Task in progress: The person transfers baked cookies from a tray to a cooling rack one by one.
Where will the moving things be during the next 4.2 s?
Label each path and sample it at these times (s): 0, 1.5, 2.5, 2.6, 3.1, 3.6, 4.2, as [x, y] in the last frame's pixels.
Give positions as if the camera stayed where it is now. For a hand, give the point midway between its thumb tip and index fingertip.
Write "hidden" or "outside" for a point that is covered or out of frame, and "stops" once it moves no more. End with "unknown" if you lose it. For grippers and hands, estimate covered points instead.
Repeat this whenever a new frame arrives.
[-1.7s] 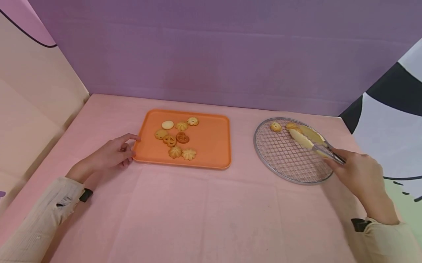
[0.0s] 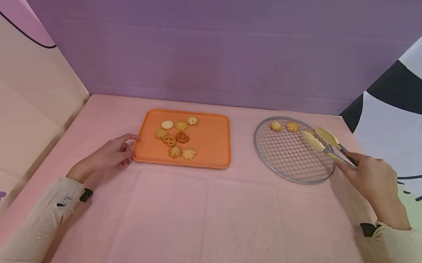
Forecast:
metal tongs with cream tips: [332, 149] [291, 144] [235, 150] [231, 150] [224, 151] [222, 148] [216, 151]
pale golden swirl cookie: [189, 154] [189, 154] [189, 154] [189, 154] [189, 154] [192, 146] [192, 146]
right hand: [345, 158] [305, 151] [251, 156] [248, 156] [240, 156] [239, 153] [233, 155]

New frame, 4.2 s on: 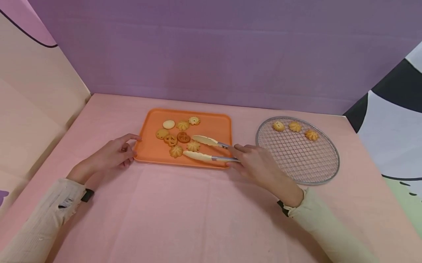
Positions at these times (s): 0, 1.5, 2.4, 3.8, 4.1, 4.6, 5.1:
metal tongs with cream tips: [218, 151] [230, 150] [261, 152] [299, 150] stops
pale golden swirl cookie: [193, 146] [204, 144] [234, 142] [274, 137] stops
right hand: [235, 156] [248, 155] [280, 159] [317, 159] stops

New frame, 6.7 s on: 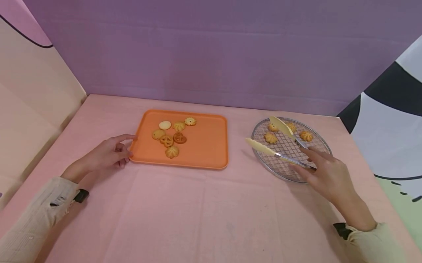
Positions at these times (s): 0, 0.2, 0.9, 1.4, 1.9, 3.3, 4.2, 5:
metal tongs with cream tips: [285, 146] [278, 148] [252, 145] [239, 143] [228, 136] [206, 140] [200, 143] [200, 145]
right hand: [301, 158] [294, 159] [270, 153] [255, 150] [245, 143] [225, 144] [219, 148] [220, 148]

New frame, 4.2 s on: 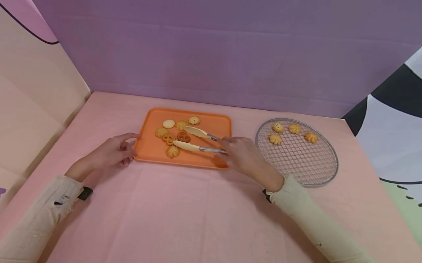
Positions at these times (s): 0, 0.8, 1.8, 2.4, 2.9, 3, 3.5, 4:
metal tongs with cream tips: [204, 142] [205, 144] [214, 142] [229, 143] [243, 144] [247, 144] [264, 146] [281, 147]
dark brown pretzel-shaped cookie: [183, 137] [186, 139] [193, 135] [206, 133] [220, 133] [223, 133] [239, 133] [255, 132]
right hand: [223, 148] [224, 148] [234, 148] [249, 149] [263, 153] [267, 153] [281, 156] [299, 159]

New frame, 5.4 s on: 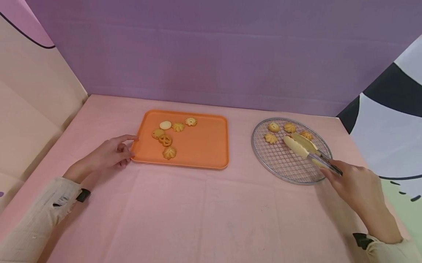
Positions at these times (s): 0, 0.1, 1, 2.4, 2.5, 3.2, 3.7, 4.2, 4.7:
metal tongs with cream tips: [313, 153] [312, 153] [311, 154] [243, 162] [235, 162] [207, 155] [198, 151] stops
right hand: [330, 166] [329, 165] [327, 165] [262, 168] [254, 167] [227, 160] [219, 157] stops

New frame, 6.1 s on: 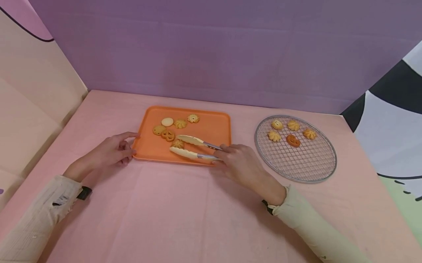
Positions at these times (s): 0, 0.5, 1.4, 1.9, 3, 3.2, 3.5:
metal tongs with cream tips: [200, 150] [210, 147] [231, 146] [236, 149] [224, 149] [229, 147] [235, 147]
golden swirl cookie: [178, 144] [186, 140] [203, 139] [196, 142] [198, 139] [202, 135] [209, 134]
right hand: [223, 159] [230, 148] [253, 152] [257, 157] [245, 156] [250, 155] [256, 155]

